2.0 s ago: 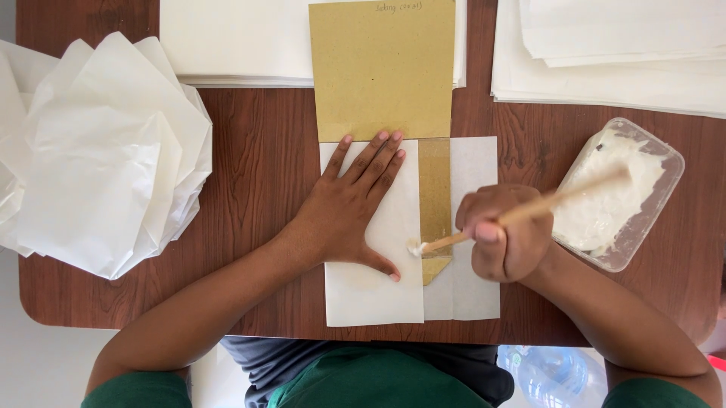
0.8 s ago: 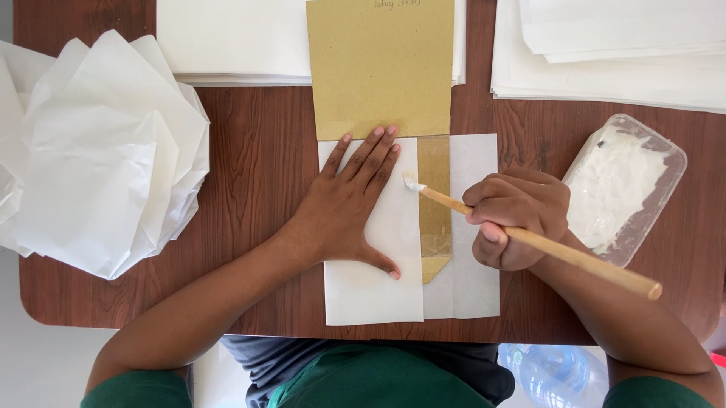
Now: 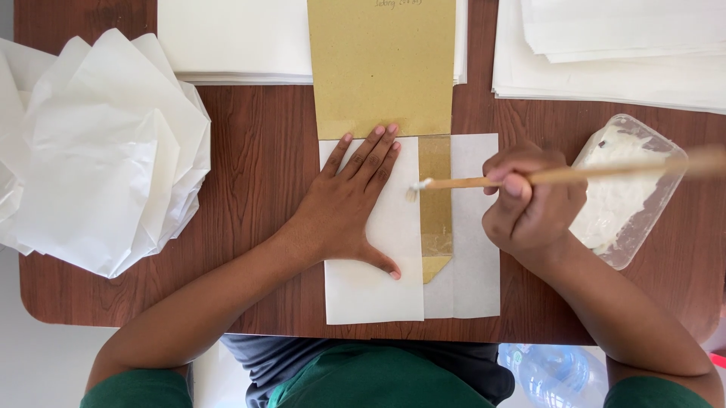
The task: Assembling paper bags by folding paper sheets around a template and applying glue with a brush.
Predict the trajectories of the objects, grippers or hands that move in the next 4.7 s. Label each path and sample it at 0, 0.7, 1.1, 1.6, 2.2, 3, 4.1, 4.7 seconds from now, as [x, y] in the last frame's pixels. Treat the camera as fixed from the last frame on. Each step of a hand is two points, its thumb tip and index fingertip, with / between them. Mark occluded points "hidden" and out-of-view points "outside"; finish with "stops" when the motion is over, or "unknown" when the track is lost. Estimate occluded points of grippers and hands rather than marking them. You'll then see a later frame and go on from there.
wooden glue brush: [533, 178] [541, 209] [523, 202] [503, 218] [519, 206] [536, 154] [536, 151] outside
left hand: [401, 281]/[397, 144] [401, 282]/[396, 143] [402, 282]/[397, 141] [401, 282]/[396, 143] [400, 283]/[396, 142] [401, 282]/[396, 143] [404, 273]/[398, 142] [407, 180]/[404, 151]
right hand: [513, 174]/[493, 171] [520, 209]/[504, 191] [504, 199]/[486, 188] [486, 211]/[474, 196] [493, 199]/[480, 188] [524, 153]/[499, 161] [531, 170]/[498, 185] outside

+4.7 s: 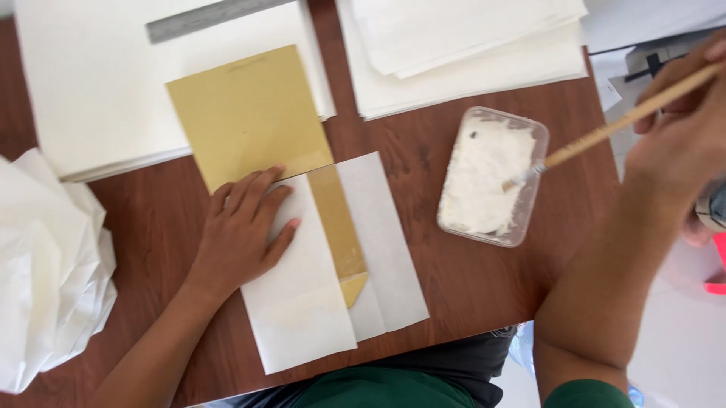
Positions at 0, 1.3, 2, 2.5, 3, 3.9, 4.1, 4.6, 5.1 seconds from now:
wooden glue brush: [618, 125] [642, 73] [487, 137] [379, 233] [381, 305] [393, 310] [384, 274] [374, 326] [391, 256]
left hand: [293, 216]/[285, 191] [287, 204]/[283, 204] [328, 307]/[281, 198] stops
right hand: outside/[689, 80] [648, 77]/[600, 93] [520, 109]/[498, 119] [393, 212]/[399, 210] [400, 336]/[410, 307] [380, 324]/[403, 306] [391, 272]/[392, 266] [375, 365]/[398, 329] [377, 258]/[382, 256]

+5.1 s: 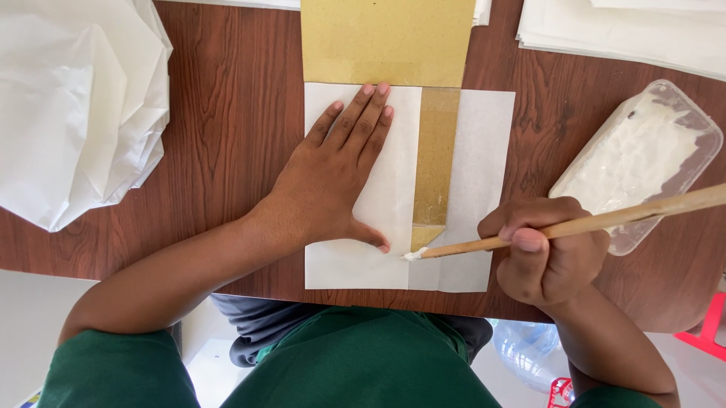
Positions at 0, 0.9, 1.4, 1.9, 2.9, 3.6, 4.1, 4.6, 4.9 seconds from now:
wooden glue brush: [539, 232] [543, 299] [543, 295] [527, 297] [474, 343] [477, 344] [470, 235] [552, 318] [526, 264]
right hand: [531, 230]/[511, 225] [560, 329]/[532, 300] [554, 322]/[529, 289] [508, 303]/[495, 290] [485, 397]/[481, 352] outside/[495, 356] [463, 248]/[439, 252] [547, 328]/[519, 304] [508, 277]/[488, 280]

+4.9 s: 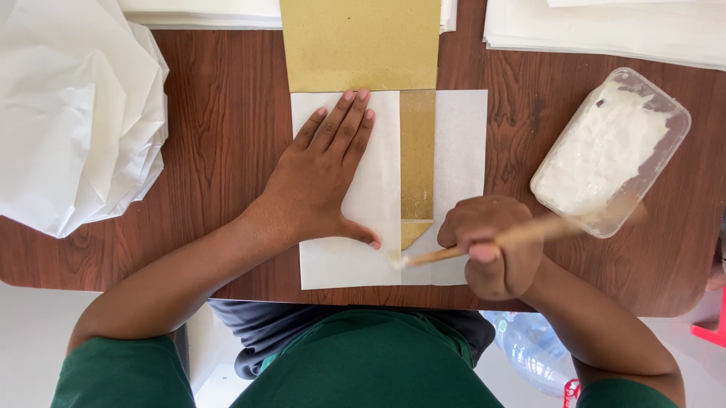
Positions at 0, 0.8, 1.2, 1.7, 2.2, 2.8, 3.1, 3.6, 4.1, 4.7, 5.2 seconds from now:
wooden glue brush: [499, 239] [595, 222] outside outside outside [571, 234] [507, 226] [455, 311] [462, 300] [489, 290] [499, 279]
left hand: [380, 251]/[370, 111] [385, 246]/[372, 110] [369, 157]/[381, 114] [362, 148]/[370, 112] [374, 171]/[374, 113] [376, 234]/[373, 112] stops
right hand: [478, 248]/[469, 261] [585, 224]/[546, 221] outside outside outside [614, 228]/[567, 207] [502, 233]/[485, 221] [485, 357]/[497, 325] [476, 327]/[490, 310] [490, 305]/[488, 294] [502, 294]/[495, 287]

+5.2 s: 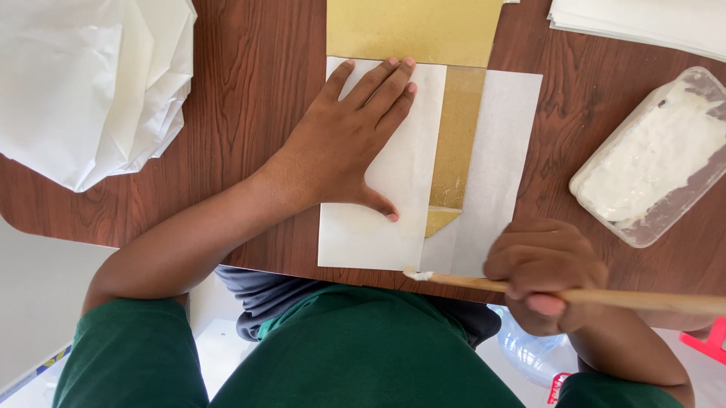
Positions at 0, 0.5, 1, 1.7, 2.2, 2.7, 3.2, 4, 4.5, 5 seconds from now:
wooden glue brush: [544, 292] [568, 268] outside outside outside [720, 159] stops
white paper sheet folded around template: [424, 171] [424, 171] [424, 171] [424, 171] [424, 171] [424, 171] [404, 179] [399, 182] [394, 175] [396, 171]
left hand: [396, 224]/[408, 87] [395, 224]/[408, 86] [409, 178]/[404, 89] [409, 146]/[413, 90] [407, 155]/[417, 88] [399, 159]/[402, 89] [400, 161]/[398, 97] [397, 151]/[399, 98] [404, 148]/[406, 92] [405, 147]/[408, 91]
right hand: [545, 308]/[527, 294] [566, 273]/[539, 272] outside outside outside outside [458, 238]/[488, 209] [460, 159]/[480, 167] [441, 136]/[446, 152] [439, 137]/[442, 152]

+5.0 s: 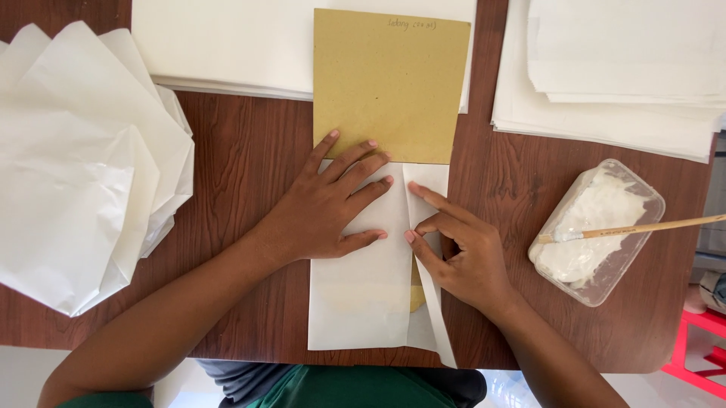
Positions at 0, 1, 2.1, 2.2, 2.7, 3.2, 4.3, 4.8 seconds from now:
white paper sheet folded around template: [380, 255] [380, 258] [375, 257] [376, 257] [376, 259] [376, 257] [370, 268] [370, 268]
left hand: [387, 235]/[385, 187] [388, 236]/[386, 187] [384, 236]/[393, 179] [384, 235]/[397, 177] [391, 231]/[402, 182] [390, 223]/[400, 179] [384, 223]/[391, 176] [380, 221]/[389, 175]
right hand: [417, 230]/[420, 243] [412, 229]/[415, 242] [412, 219]/[405, 178] [420, 221]/[415, 180] [384, 379]/[424, 338] [406, 342]/[399, 347] [411, 303]/[411, 284] [389, 325]/[387, 257]

